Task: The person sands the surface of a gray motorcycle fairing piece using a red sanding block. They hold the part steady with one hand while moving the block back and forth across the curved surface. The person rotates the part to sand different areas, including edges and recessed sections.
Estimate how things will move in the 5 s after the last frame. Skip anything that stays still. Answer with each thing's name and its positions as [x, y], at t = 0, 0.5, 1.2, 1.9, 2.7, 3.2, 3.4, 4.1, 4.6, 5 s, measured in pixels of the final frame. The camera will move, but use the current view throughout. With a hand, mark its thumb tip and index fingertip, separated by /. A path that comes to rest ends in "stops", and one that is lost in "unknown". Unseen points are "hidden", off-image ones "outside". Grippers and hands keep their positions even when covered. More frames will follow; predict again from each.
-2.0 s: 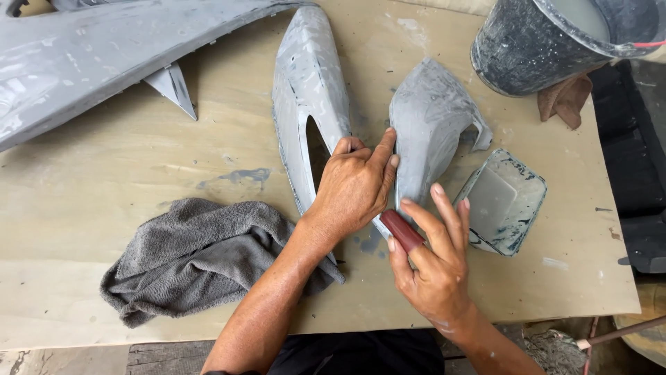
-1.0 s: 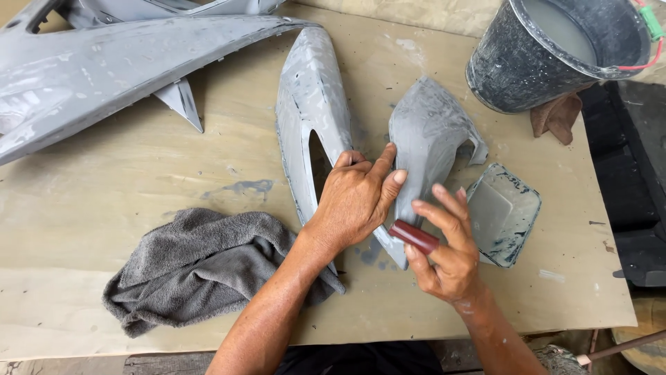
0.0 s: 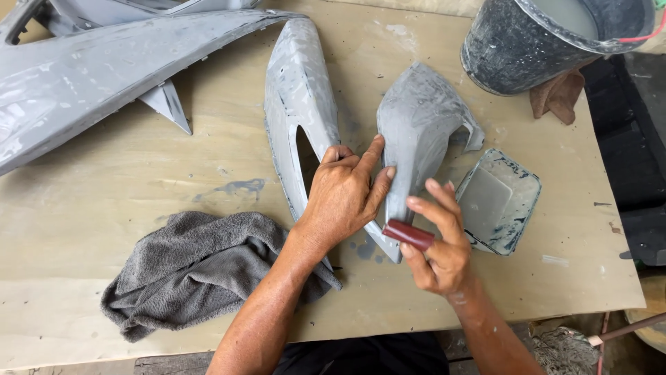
red sanding block: [408, 234] [405, 246] [410, 256] [409, 227] [408, 197] [409, 200] [412, 211] [411, 165] [408, 161] [409, 151]
left hand: [390, 169]/[380, 137] [389, 169]/[375, 138] [385, 167]/[380, 137] [377, 165]/[381, 136] stops
right hand: [404, 240]/[396, 231] [401, 253]/[393, 245] [404, 260]/[396, 250] [405, 236]/[398, 220] [404, 205]/[397, 195] [406, 208]/[397, 200] [409, 217]/[401, 211] [407, 171]/[401, 166] [403, 170]/[401, 172] [405, 158]/[401, 162]

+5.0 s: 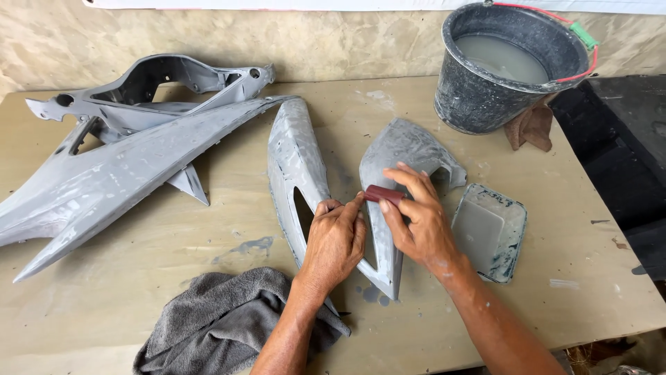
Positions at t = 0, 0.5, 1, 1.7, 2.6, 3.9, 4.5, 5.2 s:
right hand: [381, 201]/[381, 205] [380, 198]/[379, 203] [380, 190]/[380, 199] [389, 204]/[385, 209] [389, 197]/[385, 205] [391, 208]/[389, 218] [394, 209]/[386, 209] [395, 199]/[384, 194]

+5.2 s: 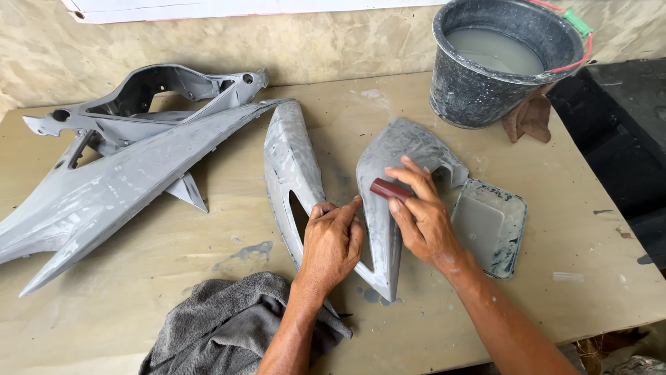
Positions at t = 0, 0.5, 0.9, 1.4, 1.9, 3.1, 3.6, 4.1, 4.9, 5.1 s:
red sanding block: [390, 191] [398, 207] [398, 218] [395, 229] [396, 212] [394, 198] [384, 208] [383, 215] [377, 183] [380, 191]
right hand: [391, 200]/[380, 195] [399, 217]/[386, 206] [398, 231]/[394, 231] [394, 239]/[385, 228] [395, 221]/[383, 207] [394, 207]/[384, 199] [384, 215]/[378, 211] [380, 222]/[375, 218] [375, 190]/[380, 201] [379, 198]/[380, 207]

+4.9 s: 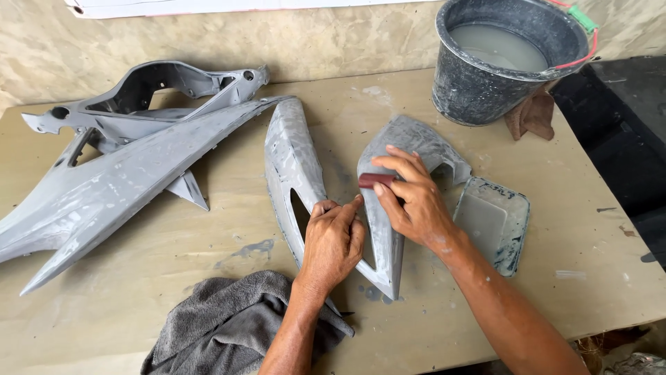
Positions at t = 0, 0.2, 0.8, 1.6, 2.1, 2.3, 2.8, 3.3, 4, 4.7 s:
red sanding block: [378, 181] [380, 190] [383, 193] [388, 195] [391, 203] [396, 217] [398, 231] [398, 242] [391, 231] [396, 268]
right hand: [376, 188]/[381, 199] [380, 196]/[381, 205] [383, 201]/[384, 209] [388, 204]/[386, 211] [391, 213]/[384, 214] [397, 225]/[388, 222] [398, 238]/[390, 234] [397, 249]/[388, 242] [391, 243]/[383, 237] [398, 277]/[385, 268]

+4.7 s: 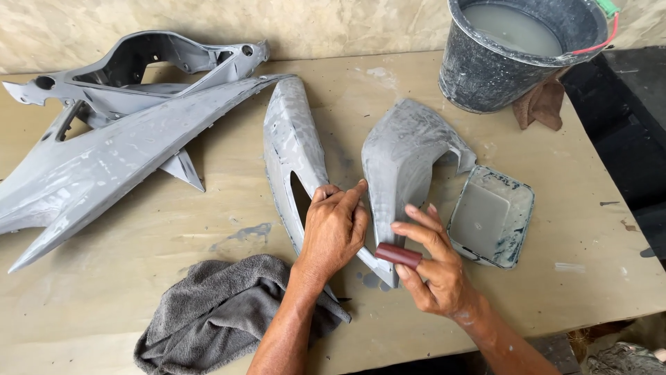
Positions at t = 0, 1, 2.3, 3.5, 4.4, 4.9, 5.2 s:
red sanding block: [399, 255] [398, 257] [402, 279] [391, 225] [388, 203] [388, 198] [398, 215]
right hand: [400, 265]/[387, 255] [399, 263]/[390, 260] [402, 287]/[394, 282] [389, 232]/[380, 226] [387, 211]/[381, 206] [387, 207]/[384, 203] [394, 220]/[389, 218]

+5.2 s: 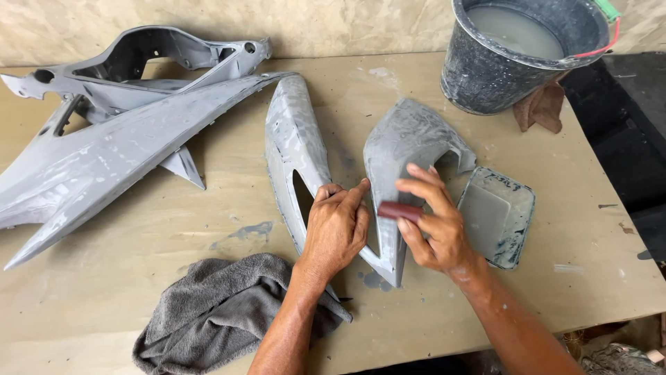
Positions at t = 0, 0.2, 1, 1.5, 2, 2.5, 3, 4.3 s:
red sanding block: [401, 211] [392, 192] [396, 181] [390, 177] [379, 171] [387, 169] [386, 172] [391, 175]
right hand: [396, 216]/[391, 214] [390, 198]/[386, 199] [394, 187]/[389, 185] [389, 183]/[384, 183] [392, 197]/[387, 199] [384, 175]/[391, 187] [384, 181]/[388, 191] [391, 180]/[387, 184]

